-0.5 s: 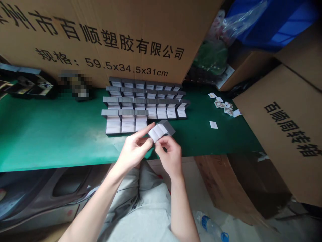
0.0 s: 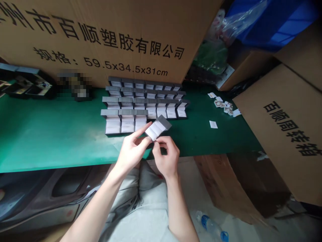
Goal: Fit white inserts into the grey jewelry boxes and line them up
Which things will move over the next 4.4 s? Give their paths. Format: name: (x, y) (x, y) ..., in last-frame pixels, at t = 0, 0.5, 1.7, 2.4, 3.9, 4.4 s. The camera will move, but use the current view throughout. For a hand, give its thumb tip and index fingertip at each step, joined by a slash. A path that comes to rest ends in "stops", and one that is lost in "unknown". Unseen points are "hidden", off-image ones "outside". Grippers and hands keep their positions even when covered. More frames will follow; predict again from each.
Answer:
grey jewelry box with white lining: (157, 128) (159, 129) (161, 132) (161, 135) (161, 137) (162, 139)
left hand: (155, 136)/(150, 123) (153, 137)/(153, 126) (154, 138)/(155, 126) (157, 142)/(155, 138) (159, 143)/(157, 140) (160, 146)/(159, 143)
right hand: (157, 144)/(155, 144) (155, 145)/(152, 143) (156, 144)/(156, 144) (161, 147)/(167, 142) (155, 145)/(158, 140) (158, 144)/(160, 143)

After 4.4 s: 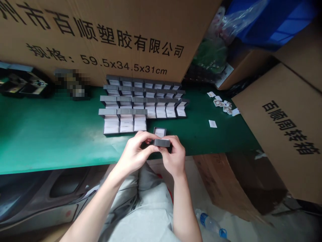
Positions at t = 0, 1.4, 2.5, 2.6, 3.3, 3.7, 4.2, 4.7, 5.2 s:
grey jewelry box with white lining: (161, 138) (162, 137) (163, 136) (163, 136) (162, 135) (163, 135) (161, 131) stops
left hand: (160, 146)/(159, 143) (159, 143)/(160, 139) (160, 144)/(162, 135) (159, 143)/(161, 138) (158, 141)/(159, 139) (158, 141)/(157, 134) (158, 143)/(154, 141) (160, 145)/(155, 144) (157, 142)/(159, 146)
right hand: (158, 144)/(160, 143) (157, 146)/(161, 141) (158, 145)/(161, 139) (156, 148)/(160, 140) (157, 149)/(163, 145) (156, 147)/(158, 139) (167, 141)/(168, 135) (161, 140)/(167, 129) (162, 138)/(165, 129)

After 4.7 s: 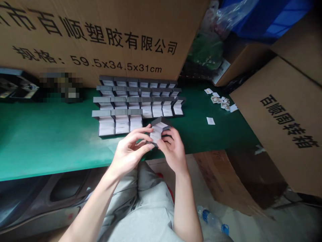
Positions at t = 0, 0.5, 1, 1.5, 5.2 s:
grey jewelry box with white lining: (159, 130) (157, 131) (153, 125) (148, 121) (147, 120)
white padded insert: (210, 121) (210, 121) (210, 121) (210, 121) (196, 99)
left hand: (156, 145)/(151, 144) (154, 142)/(156, 146) (153, 141)/(155, 144) (152, 140)/(157, 139) (54, 126)/(53, 123)
right hand: (158, 140)/(164, 128) (159, 138)/(162, 129) (155, 132)/(159, 129) (155, 128)/(151, 127) (196, 99)/(195, 96)

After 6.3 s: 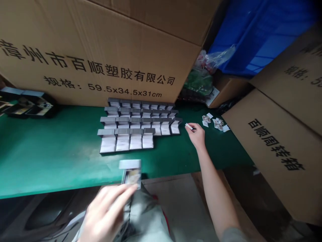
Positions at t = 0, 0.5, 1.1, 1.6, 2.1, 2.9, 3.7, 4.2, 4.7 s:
grey hinged jewelry box: (131, 174) (153, 159) (152, 159) (151, 159) (150, 160) (145, 159) (136, 156) stops
white padded insert: (190, 127) (192, 132) (165, 157) (154, 162) (151, 162) (148, 163) (140, 166) (152, 160) (146, 161)
left hand: (113, 200)/(135, 186) (140, 175)/(159, 169) (145, 172)/(151, 172) (145, 171)/(148, 174) (143, 170)/(145, 170) (143, 169)/(144, 147) (142, 164)/(132, 142) (143, 164)/(132, 140) (144, 163)/(135, 140)
right hand: (186, 126)/(186, 125) (196, 131)/(194, 130) (170, 153)/(166, 153) (159, 160)/(155, 159) (156, 159)/(150, 158) (155, 161)/(151, 160) (147, 167)/(141, 169) (155, 161)/(153, 159) (149, 161)/(147, 161)

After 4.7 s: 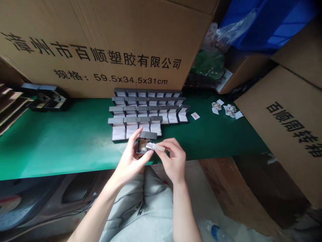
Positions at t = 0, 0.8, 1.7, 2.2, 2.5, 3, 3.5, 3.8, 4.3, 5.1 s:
grey hinged jewelry box: (145, 143) (148, 142) (151, 145) (150, 145) (150, 145) (147, 146) (148, 148) (150, 148) (149, 148) (151, 149)
white padded insert: (154, 147) (152, 145) (149, 145) (148, 147) (147, 147) (145, 149) (145, 149) (147, 149) (146, 148) (148, 147)
left hand: (152, 149)/(143, 128) (150, 148)/(144, 127) (150, 148)/(148, 130) (148, 148)/(147, 131) (148, 147)/(147, 132) (148, 147)/(146, 132) (151, 146)/(147, 133) (151, 147)/(149, 134) (151, 149)/(149, 134) (153, 150)/(153, 135)
right hand: (157, 147)/(155, 147) (157, 147)/(151, 145) (156, 148)/(146, 144) (155, 148)/(146, 145) (155, 149)/(146, 146) (160, 157)/(152, 160) (155, 154)/(155, 137) (155, 152)/(152, 137) (154, 149)/(150, 139) (151, 147)/(151, 141)

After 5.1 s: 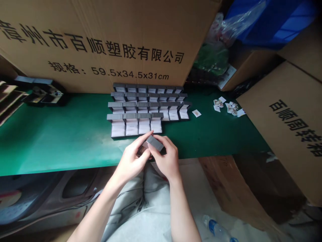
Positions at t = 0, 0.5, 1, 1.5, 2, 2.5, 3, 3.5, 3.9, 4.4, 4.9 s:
left hand: (153, 147)/(154, 132) (149, 147)/(154, 133) (152, 148)/(154, 133) (152, 148)/(153, 137) (150, 148)/(152, 137) (151, 148)/(153, 141) (150, 148)/(153, 140) stops

